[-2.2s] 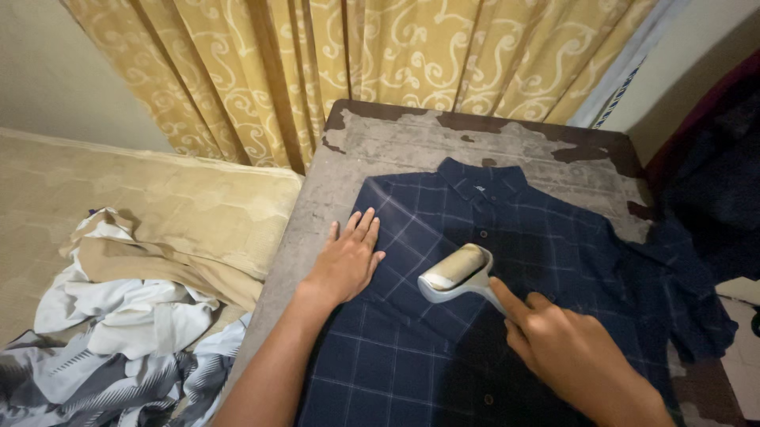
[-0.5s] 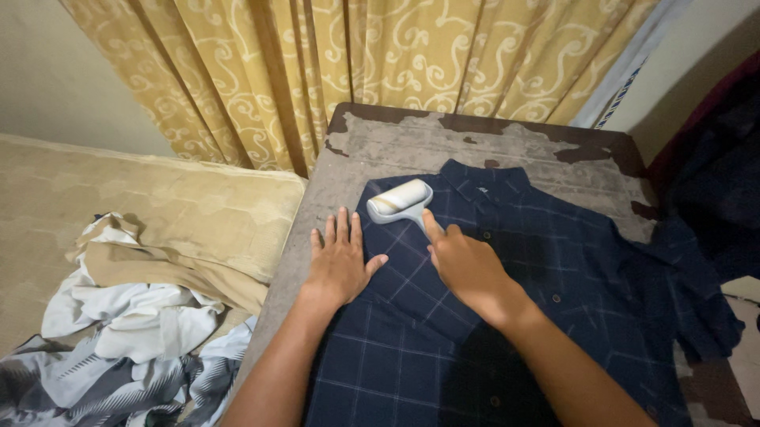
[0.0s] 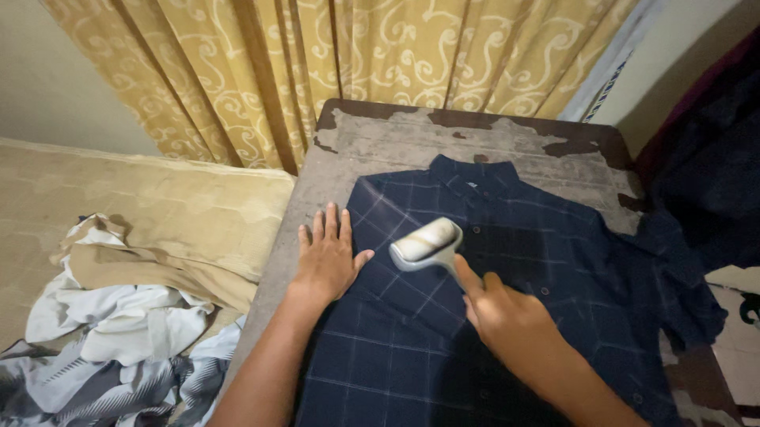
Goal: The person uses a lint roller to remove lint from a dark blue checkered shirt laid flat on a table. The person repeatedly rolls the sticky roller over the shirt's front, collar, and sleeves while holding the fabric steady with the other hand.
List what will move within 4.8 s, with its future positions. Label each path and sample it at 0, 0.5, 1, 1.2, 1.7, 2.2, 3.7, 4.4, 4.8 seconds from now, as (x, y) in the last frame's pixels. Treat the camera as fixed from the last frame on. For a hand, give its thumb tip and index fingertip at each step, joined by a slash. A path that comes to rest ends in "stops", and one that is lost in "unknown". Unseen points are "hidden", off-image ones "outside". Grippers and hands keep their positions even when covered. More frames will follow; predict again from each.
lint roller with pale blue handle: (430, 247) (434, 251) (474, 293) (454, 273) (501, 318) (477, 286) (538, 344) (531, 339) (469, 305)
left hand: (370, 251)/(342, 210) (375, 258)/(389, 226) (396, 269)/(396, 232) (401, 274)/(406, 235) (414, 290)/(409, 239) (419, 287)/(421, 242) (440, 298)/(430, 247) (424, 292)/(416, 246) (387, 264)/(383, 229)
right hand: (463, 303)/(455, 254) (467, 314)/(461, 264) (529, 358)/(508, 301) (503, 328)/(489, 281) (562, 392)/(538, 326) (527, 346)/(513, 294) (614, 420)/(592, 363) (600, 391)/(572, 344) (558, 343)/(515, 299)

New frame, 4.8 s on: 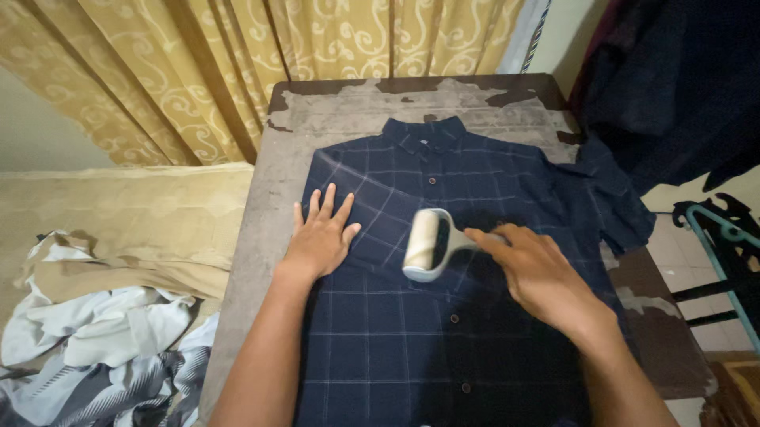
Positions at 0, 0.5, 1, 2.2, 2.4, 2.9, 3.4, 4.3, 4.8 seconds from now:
lint roller with pale blue handle: (432, 244) (377, 232) (416, 246) (349, 218) (341, 216) (394, 244) (341, 212) (351, 220) (359, 223)
left hand: (356, 225)/(348, 194) (338, 222)/(332, 194) (344, 224)/(333, 193) (311, 220)/(316, 193) (303, 219)/(311, 193) (306, 218)/(312, 194) (300, 219)/(305, 191) (308, 216)/(300, 191) (308, 215)/(298, 192)
right hand: (512, 261)/(471, 232) (443, 254)/(412, 224) (497, 274)/(456, 235) (415, 244)/(381, 210) (393, 249)/(373, 215) (448, 278)/(429, 244) (390, 244)/(373, 211) (407, 242)/(381, 215) (418, 246)/(390, 218)

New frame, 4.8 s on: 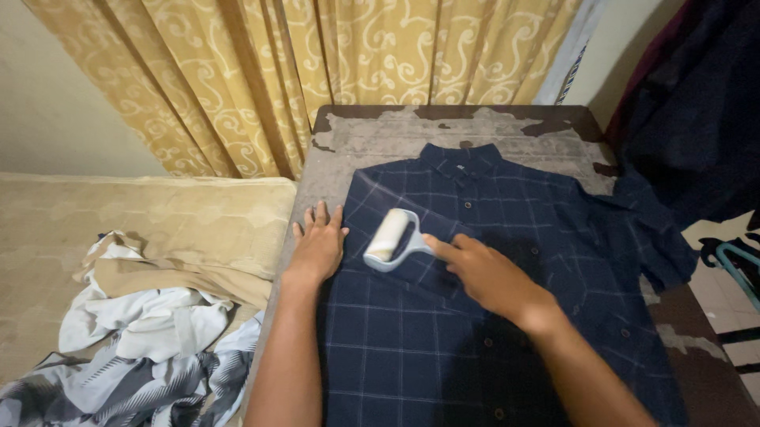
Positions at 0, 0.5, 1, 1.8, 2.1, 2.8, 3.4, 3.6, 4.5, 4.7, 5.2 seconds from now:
lint roller with pale blue handle: (397, 240) (466, 273) (421, 250) (461, 275) (432, 256) (501, 296) (439, 248) (456, 260) (457, 250) (433, 231) (416, 215)
left hand: (345, 229)/(337, 206) (346, 228)/(339, 202) (379, 236)/(385, 215) (393, 242)/(388, 218) (401, 250)/(400, 223) (404, 255)/(400, 221) (394, 227)/(402, 212) (399, 236)/(406, 215) (386, 228)/(393, 208) (385, 220)/(389, 204) (381, 210)/(381, 201)
right hand: (452, 267)/(427, 238) (528, 309)/(505, 274) (479, 283)/(449, 248) (520, 316)/(493, 273) (494, 292)/(465, 258) (557, 343)/(536, 298) (496, 291)/(471, 252) (511, 308)/(489, 266) (501, 296)/(485, 258) (473, 270)/(461, 235) (454, 262)/(439, 220)

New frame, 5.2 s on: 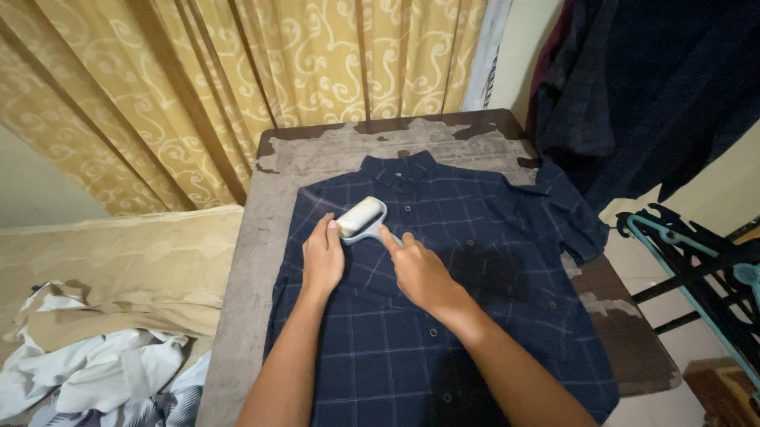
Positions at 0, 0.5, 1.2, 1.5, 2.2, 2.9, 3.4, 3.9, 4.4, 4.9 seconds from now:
lint roller with pale blue handle: (363, 222) (397, 251) (485, 303) (466, 287) (468, 278) (444, 244) (440, 241) (503, 277) (493, 265) (516, 283)
left hand: (330, 222)/(331, 213) (338, 227)/(337, 218) (371, 250)/(364, 228) (395, 261)/(390, 238) (402, 267)/(391, 236) (414, 280)/(395, 239) (414, 281)/(392, 238) (416, 281)/(407, 243) (436, 294)/(427, 252) (435, 295)/(427, 251)
right hand: (405, 261)/(386, 224) (445, 286)/(424, 253) (545, 352)/(517, 304) (524, 328)/(500, 287) (526, 323)/(502, 276) (492, 279)/(476, 244) (486, 274)/(470, 239) (563, 325)/(538, 281) (543, 312)/(527, 271) (570, 338)/(555, 289)

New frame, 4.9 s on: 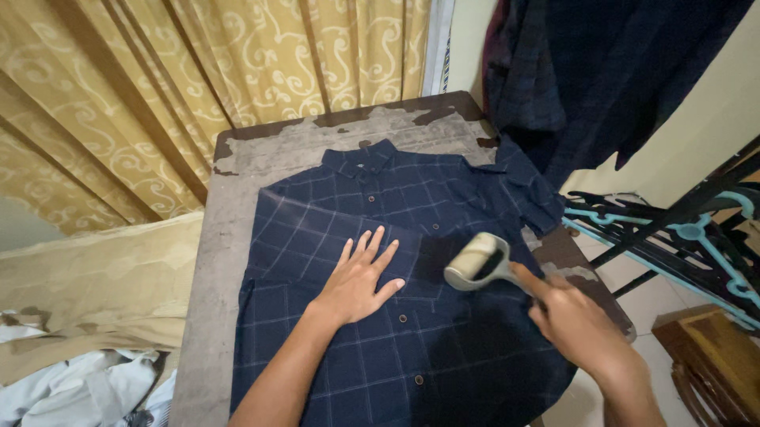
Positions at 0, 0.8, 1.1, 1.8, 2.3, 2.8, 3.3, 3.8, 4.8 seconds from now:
lint roller with pale blue handle: (480, 262) (485, 262) (506, 275) (442, 302) (494, 313) (427, 289) (507, 314) (462, 300) (425, 287)
left hand: (403, 283)/(393, 241) (400, 283)/(392, 242) (401, 284)/(393, 243) (391, 274)/(391, 241) (396, 276)/(390, 241) (391, 273)/(390, 240) (391, 273)/(390, 241) (390, 273)/(390, 240) (358, 253)/(371, 229)
right hand: (533, 309)/(517, 264) (544, 302)/(522, 260) (567, 310)/(539, 266) (508, 336)/(471, 298) (564, 356)/(530, 311) (491, 318)/(457, 280) (572, 353)/(541, 308) (522, 333)/(490, 291) (486, 319)/(456, 281)

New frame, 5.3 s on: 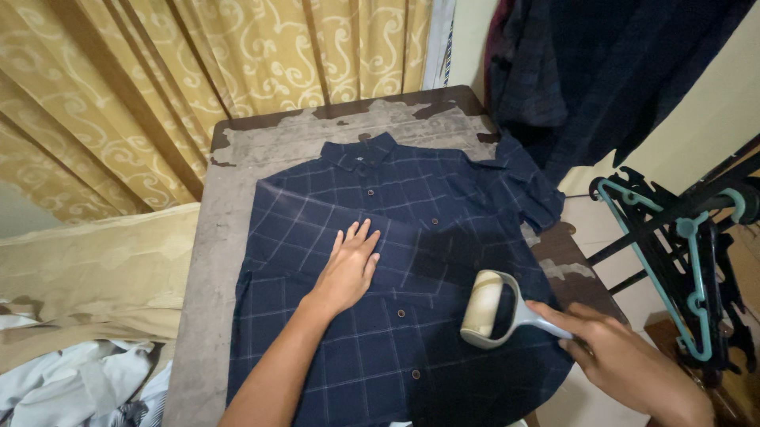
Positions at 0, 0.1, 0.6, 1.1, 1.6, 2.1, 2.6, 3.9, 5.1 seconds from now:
lint roller with pale blue handle: (494, 308) (485, 304) (397, 271) (353, 247) (404, 270) (475, 304) (493, 303) (475, 236) (519, 253)
left hand: (374, 255)/(376, 232) (375, 254)/(376, 232) (348, 231)/(356, 214) (325, 220)/(333, 206) (345, 232)/(347, 214) (383, 255)/(378, 229) (386, 259)/(378, 230) stops
right hand: (559, 348)/(530, 304) (546, 341)/(517, 299) (460, 295)/(426, 259) (405, 272)/(380, 239) (460, 306)/(432, 265) (542, 346)/(510, 297) (556, 337)/(530, 294) (531, 262)/(503, 231) (580, 286)/(552, 251)

